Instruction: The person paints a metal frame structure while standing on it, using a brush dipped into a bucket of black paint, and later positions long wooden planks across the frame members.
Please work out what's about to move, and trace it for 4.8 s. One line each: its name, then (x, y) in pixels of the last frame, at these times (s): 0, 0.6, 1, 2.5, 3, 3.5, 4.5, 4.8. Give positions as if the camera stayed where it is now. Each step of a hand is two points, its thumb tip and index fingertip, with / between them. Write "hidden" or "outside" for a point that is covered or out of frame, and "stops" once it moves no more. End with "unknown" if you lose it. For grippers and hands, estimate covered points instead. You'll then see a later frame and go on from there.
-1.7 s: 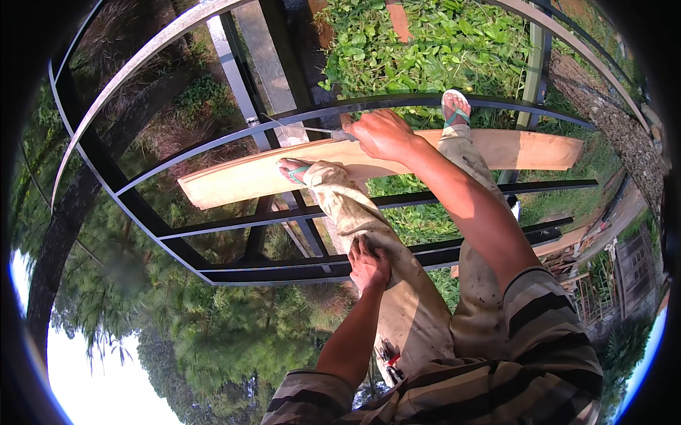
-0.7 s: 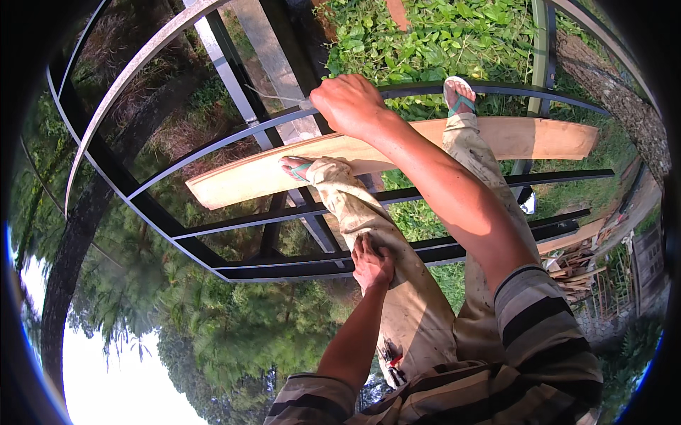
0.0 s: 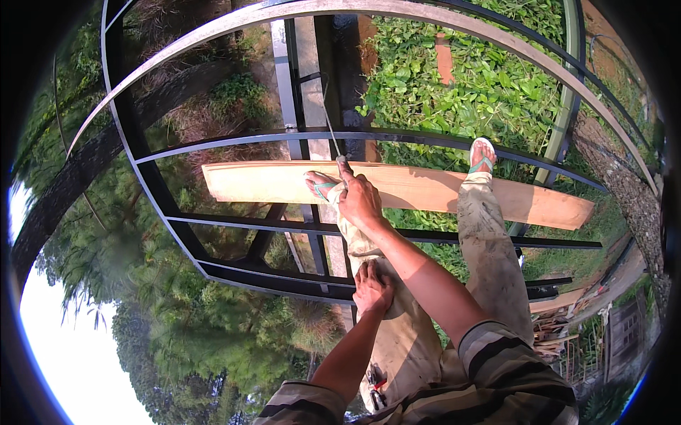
long-handled mini paint roller: (333, 136) (305, 129) (299, 80) (308, 161) (336, 124) (326, 100) (358, 199) (314, 186)
left hand: (385, 278)/(372, 262) (348, 280)/(337, 266) (332, 282)/(323, 267) (335, 277)/(327, 264) (337, 278)/(328, 267) (341, 280)/(332, 266) (348, 278)/(338, 266) (352, 279)/(341, 267)
right hand: (347, 193)/(345, 164) (312, 182)/(313, 151) (297, 131)/(302, 101) (313, 217)/(313, 185) (386, 123)/(368, 115) (364, 74)/(353, 75) (385, 237)/(385, 213) (318, 219)/(329, 199)

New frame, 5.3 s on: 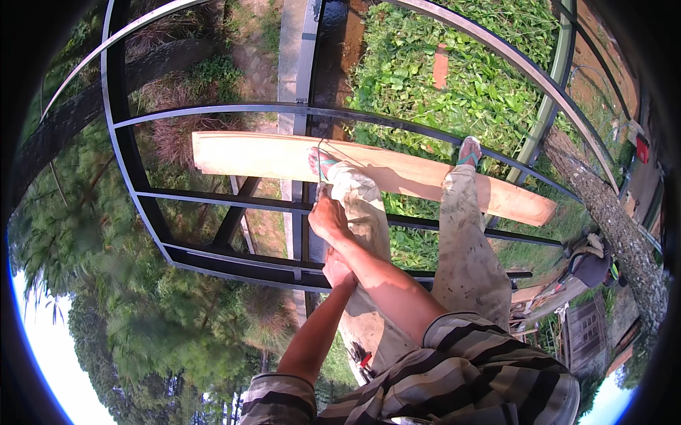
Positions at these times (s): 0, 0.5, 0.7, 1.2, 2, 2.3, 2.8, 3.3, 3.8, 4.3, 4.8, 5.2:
long-handled mini paint roller: (320, 172) (319, 170) (319, 166) (346, 167) (352, 176) (363, 184) (349, 178) (359, 167) (357, 153) (354, 158) (363, 162) (363, 142)
left hand: (357, 254)/(343, 246) (356, 253)/(342, 247) (358, 253)/(343, 248) (356, 247)/(344, 238) (365, 246)/(346, 237) (360, 245)/(348, 235) (360, 247)/(348, 237) stops
right hand: (317, 206)/(327, 190) (317, 213)/(330, 188) (318, 211)/(328, 186) (359, 213)/(360, 187) (360, 224)/(362, 198) (389, 237)/(384, 210) (394, 233)/(379, 208) (422, 211)/(399, 192) (411, 189)/(389, 176) (408, 196)/(385, 182) (420, 211)/(400, 192) (374, 194)/(378, 167)

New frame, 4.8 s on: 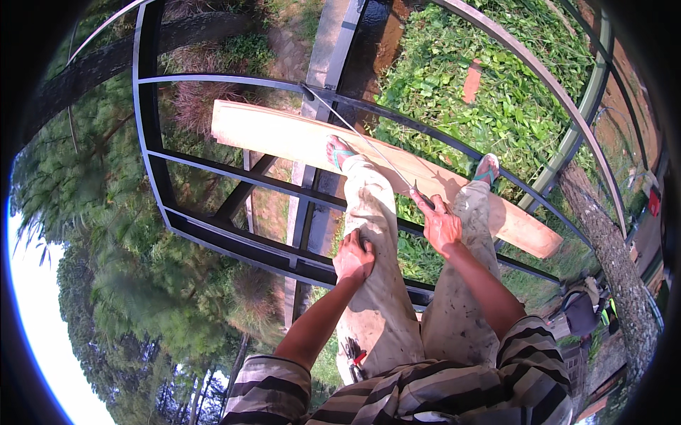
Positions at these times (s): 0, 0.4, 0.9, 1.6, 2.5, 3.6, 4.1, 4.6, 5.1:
long-handled mini paint roller: (381, 155) (385, 135) (353, 119) (359, 76) (373, 46) (415, 66) (422, 38) (421, 33) (415, 47)
left hand: (367, 243)/(357, 230) (367, 242)/(356, 228) (364, 242)/(347, 232) (340, 240)/(333, 227) (343, 238)/(335, 224) (351, 238)/(343, 223) (358, 237)/(349, 224) stops
right hand: (429, 216)/(414, 192) (386, 190)/(395, 164) (337, 158)/(351, 145) (342, 115)/(357, 102) (357, 90)/(374, 72) (412, 72)/(411, 78) (418, 41)/(417, 46) (413, 34)/(414, 41) (411, 58)/(412, 62)

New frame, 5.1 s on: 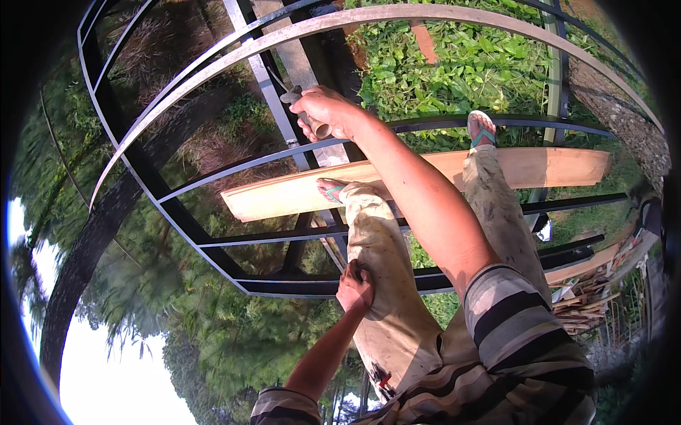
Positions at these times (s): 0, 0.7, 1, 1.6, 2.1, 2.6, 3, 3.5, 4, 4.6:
long-handled mini paint roller: (289, 95) (324, 133) (334, 136) (349, 146) (351, 153) (429, 161) (472, 180) (484, 221) (499, 280) (465, 355)
left hand: (363, 272)/(355, 261) (365, 271)/(354, 259) (367, 271)/(356, 259) (371, 271)/(360, 261) (371, 270)/(360, 260) (389, 262)/(376, 255) (453, 260)/(440, 254) (527, 256)/(514, 246) (516, 275)/(511, 267) (580, 276)/(578, 271)
right hand: (294, 108)/(299, 110) (341, 151)/(346, 154) (350, 150)/(356, 153) (376, 179)/(374, 158) (394, 196)/(382, 164) (486, 212)/(476, 177) (553, 233)/(549, 200) (556, 255)/(551, 222) (557, 292)/(550, 264) (528, 361)/(522, 346)

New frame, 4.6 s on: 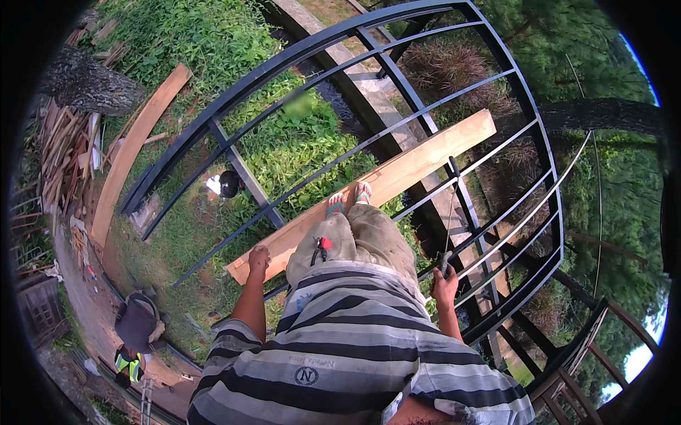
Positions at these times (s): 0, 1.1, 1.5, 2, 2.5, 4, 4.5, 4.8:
long-handled mini paint roller: (448, 234) hidden hidden hidden hidden (276, 173) (220, 214) (223, 210)
left hand: (266, 247)/(267, 246) (314, 321)/(315, 320) (311, 315)/(307, 314) (300, 342)/(297, 341) (296, 375)/(295, 375) (315, 365)/(310, 374) (328, 363)/(315, 371) (333, 359)/(321, 369)
right hand: (437, 268)/(441, 265) (416, 155)/(410, 152) (333, 148)/(331, 143) (241, 189)/(244, 184) (203, 233)/(207, 227) (305, 189)/(311, 189) (244, 228)/(247, 220) (251, 228)/(254, 220)

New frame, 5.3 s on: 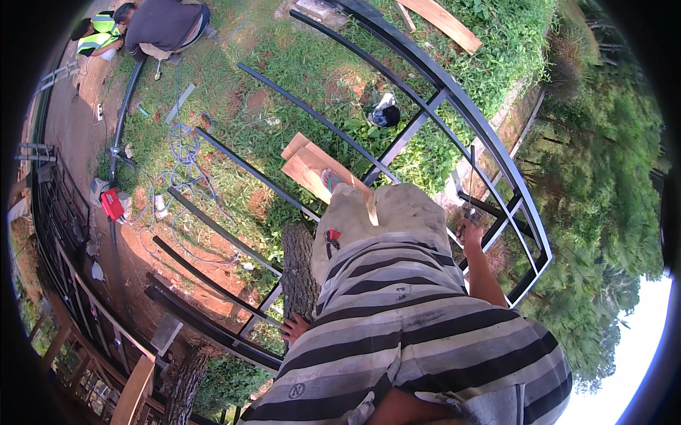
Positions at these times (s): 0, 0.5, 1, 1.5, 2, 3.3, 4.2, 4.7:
long-handled mini paint roller: (470, 193) (476, 179) (495, 146) (470, 127) (433, 110) (332, 96) (346, 91) (352, 89)
left hand: (300, 320)/(291, 313) (297, 307)/(289, 302) (322, 116)/(319, 127) (334, 39)/(336, 38) (394, 26)/(395, 29) (372, 18)/(375, 20) (352, 15)/(353, 17) (356, 18)/(358, 20)
right hand: (463, 218)/(463, 221) (471, 201)/(469, 204) (482, 161)/(481, 163) (451, 117)/(454, 129) (402, 88)/(405, 104) (304, 74)/(308, 89) (320, 78)/(322, 87) (328, 81)/(330, 89)

